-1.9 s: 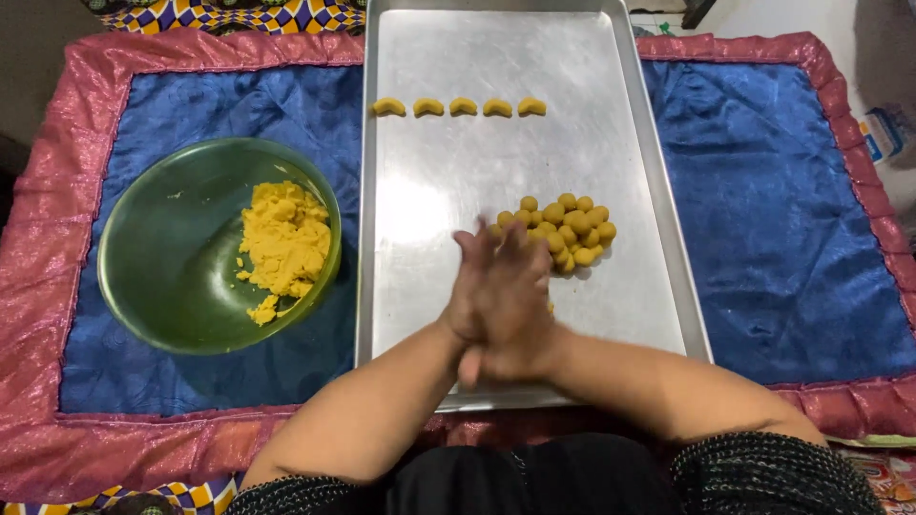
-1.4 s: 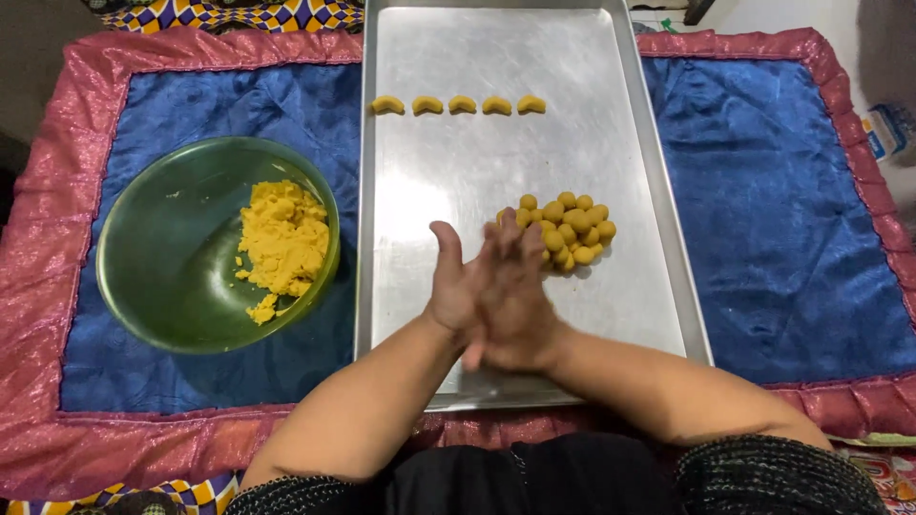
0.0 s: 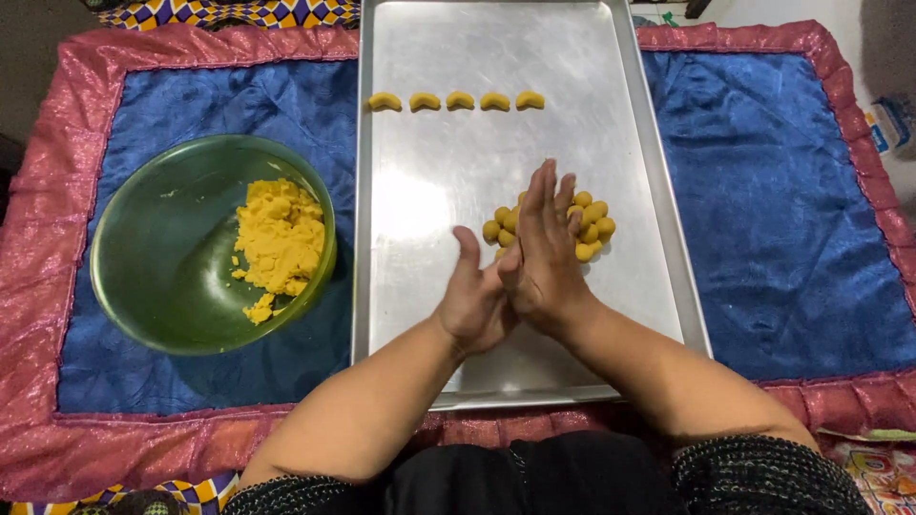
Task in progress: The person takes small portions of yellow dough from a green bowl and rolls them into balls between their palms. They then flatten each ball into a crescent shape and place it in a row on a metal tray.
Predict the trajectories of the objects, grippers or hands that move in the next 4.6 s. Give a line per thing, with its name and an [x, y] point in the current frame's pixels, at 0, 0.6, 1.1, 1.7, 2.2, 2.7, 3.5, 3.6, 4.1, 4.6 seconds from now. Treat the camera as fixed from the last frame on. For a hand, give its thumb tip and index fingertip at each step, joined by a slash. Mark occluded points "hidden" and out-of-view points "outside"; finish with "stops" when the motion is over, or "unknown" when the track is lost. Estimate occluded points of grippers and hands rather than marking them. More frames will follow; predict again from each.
yellow dough piece: hidden hidden hidden [511, 286] hidden hidden [514, 287] [513, 289] [506, 304] hidden
left hand: [445, 220]/[554, 201] [461, 243]/[543, 220] [450, 245]/[538, 221] [423, 229]/[534, 185] [438, 230]/[528, 204] [451, 243]/[535, 215] [431, 248]/[508, 193] [438, 246]/[512, 202] [475, 322]/[536, 199] [451, 258]/[523, 208]
right hand: [501, 269]/[540, 172] [447, 394]/[483, 248] [459, 393]/[483, 247] [476, 281]/[515, 200] [505, 293]/[540, 179] [514, 278]/[548, 172] [469, 304]/[532, 190] [517, 282]/[558, 174] [486, 360]/[528, 207] [476, 381]/[509, 235]

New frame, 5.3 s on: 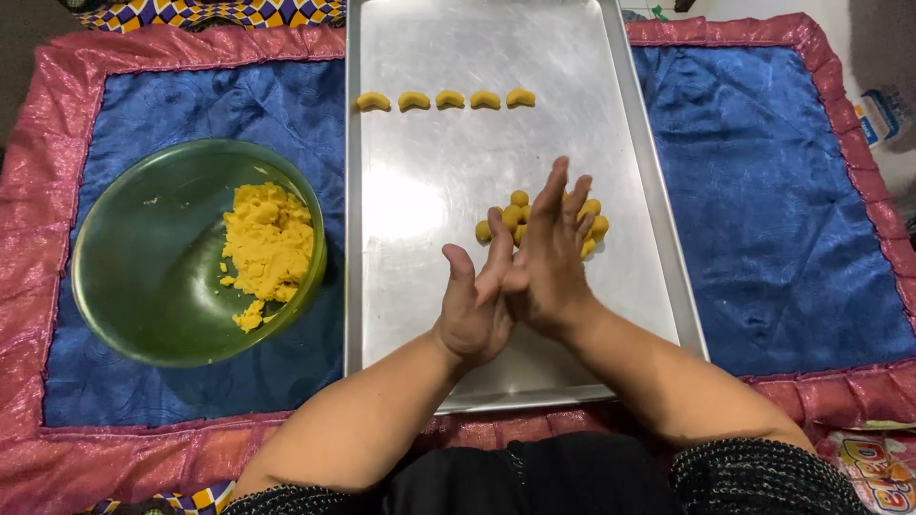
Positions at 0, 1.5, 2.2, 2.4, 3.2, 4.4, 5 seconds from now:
yellow dough piece: hidden [504, 280] [533, 239] [564, 167] [552, 96] stops
left hand: [432, 252]/[516, 202] [486, 236]/[475, 197] [460, 220]/[467, 205] [477, 222]/[473, 211] [483, 214]/[469, 210] [485, 217]/[465, 209] [491, 219]/[476, 207]
right hand: [484, 268]/[564, 171] [502, 291]/[486, 270] [538, 244]/[538, 223] [567, 171]/[574, 153] [556, 101]/[559, 86] [568, 155]/[572, 150] [578, 209]/[578, 202]

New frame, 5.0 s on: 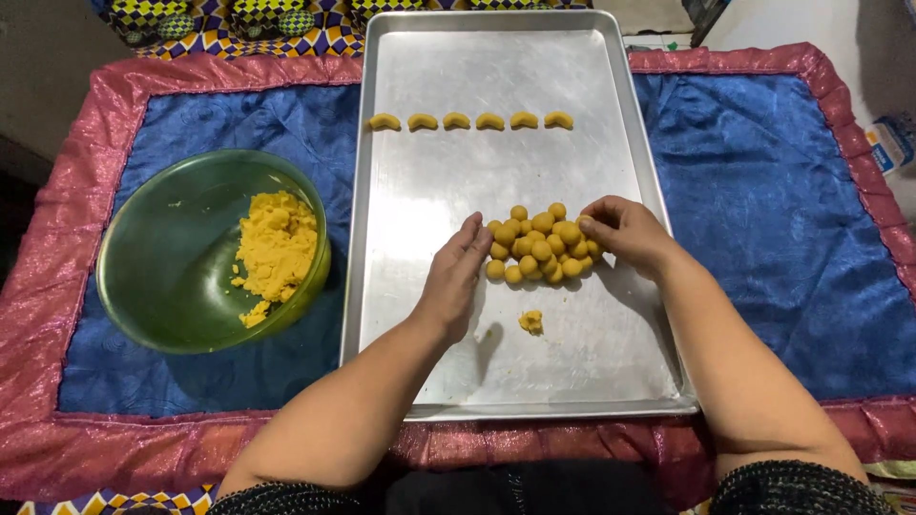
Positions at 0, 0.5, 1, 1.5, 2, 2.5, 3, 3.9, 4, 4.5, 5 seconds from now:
yellow dough piece: [585, 223] [574, 223] [523, 294] hidden hidden hidden hidden hidden hidden hidden hidden
left hand: [485, 224]/[476, 217] [473, 224]/[467, 218] [475, 227]/[518, 229] [452, 202]/[543, 207] [473, 198]/[587, 198] [478, 222]/[561, 200] [461, 227]/[546, 199] [454, 221]/[538, 197] [462, 197]/[565, 166] [501, 227]/[583, 192] [500, 215]/[590, 196]
right hand: [580, 224]/[581, 218] [566, 223]/[566, 211] [515, 303]/[511, 266] [525, 323]/[515, 242] [514, 258]/[565, 165] [501, 253]/[553, 189] [476, 393]/[513, 235] [490, 364]/[517, 235] [534, 291]/[560, 184] [539, 277]/[574, 173] [520, 313]/[567, 183]

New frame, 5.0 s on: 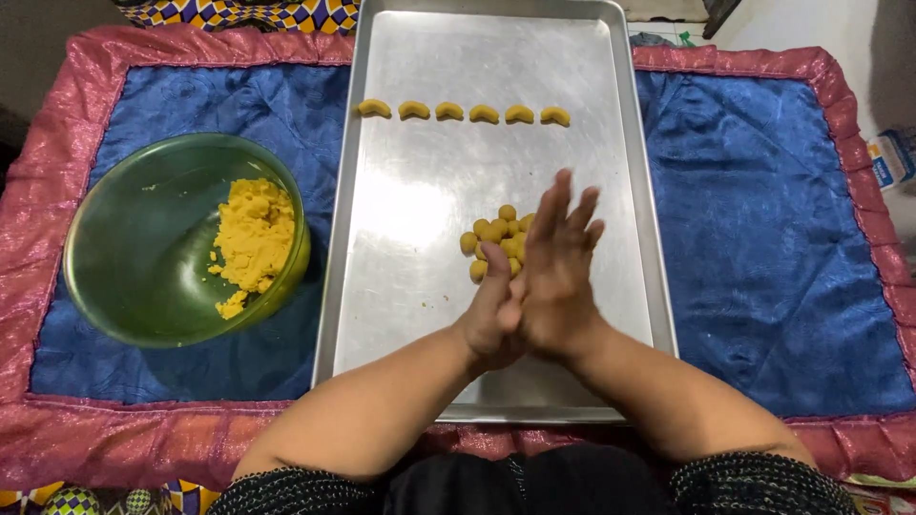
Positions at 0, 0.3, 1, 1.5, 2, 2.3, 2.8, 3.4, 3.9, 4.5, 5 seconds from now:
yellow dough piece: hidden hidden hidden hidden [503, 273] [511, 284] [515, 275] [590, 147] [585, 116] stops
left hand: [477, 226]/[575, 207] [455, 243]/[543, 192] [453, 248]/[539, 204] [462, 240]/[536, 198] [417, 219]/[503, 193] [471, 225]/[492, 180] [496, 227]/[488, 191] [497, 221]/[473, 199] stops
right hand: [494, 326]/[552, 193] [507, 294]/[575, 173] [472, 399]/[511, 249] [502, 318]/[555, 190] [497, 302]/[505, 258] [518, 294]/[506, 272] [515, 281]/[502, 259] [594, 154]/[600, 138] [588, 119]/[588, 106] [587, 125]/[592, 98] [587, 127]/[595, 97]

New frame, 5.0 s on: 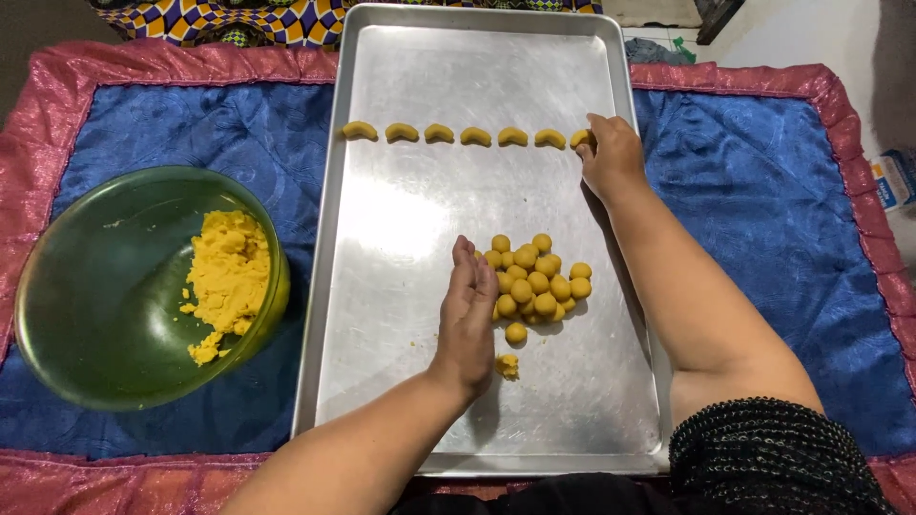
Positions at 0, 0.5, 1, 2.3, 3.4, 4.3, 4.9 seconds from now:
yellow dough piece: [581, 137] [580, 137] [590, 140] [596, 139] hidden [602, 140] [602, 140]
right hand: [582, 150]/[590, 120] [584, 148]/[586, 120] [604, 147]/[596, 139] [610, 148]/[610, 120] [549, 153]/[562, 114] [520, 147]/[530, 112] [510, 148]/[518, 127]

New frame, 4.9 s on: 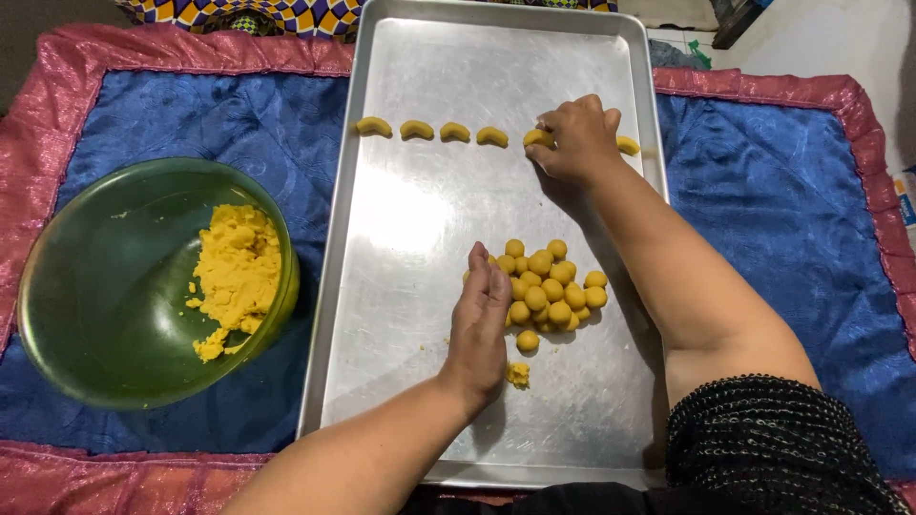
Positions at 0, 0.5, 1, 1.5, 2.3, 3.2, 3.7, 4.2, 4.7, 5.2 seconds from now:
yellow dough ball: [595, 279] [595, 279] [595, 279] [595, 279] [595, 279] [595, 279] [589, 283] [484, 330] [486, 337] hidden
left hand: [500, 274]/[478, 248] [500, 272]/[477, 244] [501, 274]/[477, 248] [502, 275]/[478, 250] [501, 276]/[477, 247] [480, 264]/[462, 244] [456, 252]/[448, 234] [473, 244]/[506, 241] [424, 253]/[526, 239] [440, 275]/[502, 257]
right hand: [528, 148]/[536, 127] [492, 138]/[497, 132] [513, 125]/[522, 86] [631, 129]/[628, 112] [476, 138]/[479, 108] [479, 160]/[486, 132] [589, 271]/[581, 273] [469, 320]/[475, 297] [491, 268]/[536, 186] [413, 454]/[454, 301]

